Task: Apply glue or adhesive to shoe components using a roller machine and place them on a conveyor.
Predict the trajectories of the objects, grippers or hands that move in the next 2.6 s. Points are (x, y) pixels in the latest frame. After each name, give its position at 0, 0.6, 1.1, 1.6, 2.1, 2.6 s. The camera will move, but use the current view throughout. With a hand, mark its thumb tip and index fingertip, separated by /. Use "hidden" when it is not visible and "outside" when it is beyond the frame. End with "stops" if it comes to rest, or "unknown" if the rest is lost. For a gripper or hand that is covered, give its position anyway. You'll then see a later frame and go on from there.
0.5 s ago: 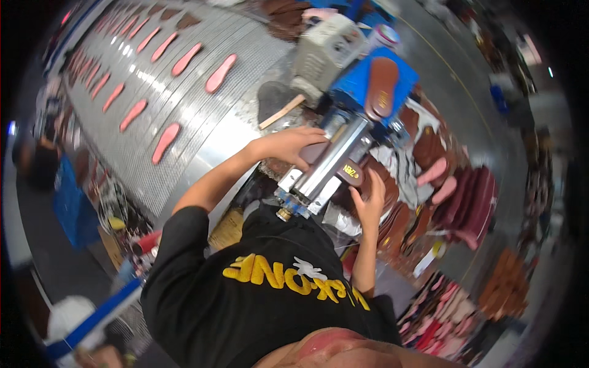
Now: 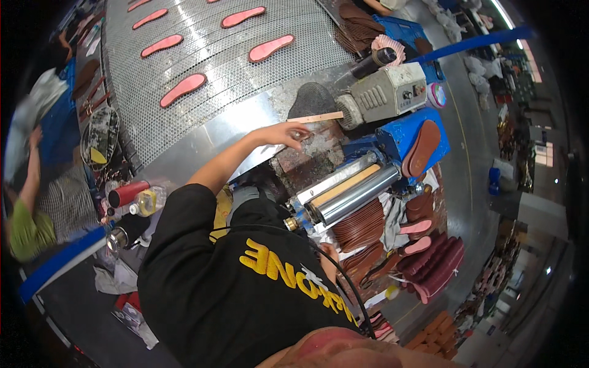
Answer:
brown insole with pink underside: (296, 135) (197, 120) (195, 118) (206, 119) (206, 119) hidden
brown insole: (424, 147) (424, 147) (424, 147) (426, 149) (427, 181) (352, 205)
left hand: (299, 147)/(309, 129) (199, 120)/(206, 120) (192, 105)/(186, 101) (199, 119)/(196, 115) (205, 118)/(201, 115) (324, 172)/(355, 161)
right hand: (321, 249)/(322, 246) (317, 249)/(316, 244) (366, 274)/(368, 271) (421, 155)/(431, 167) (413, 208)/(429, 207) (348, 232)/(367, 218)

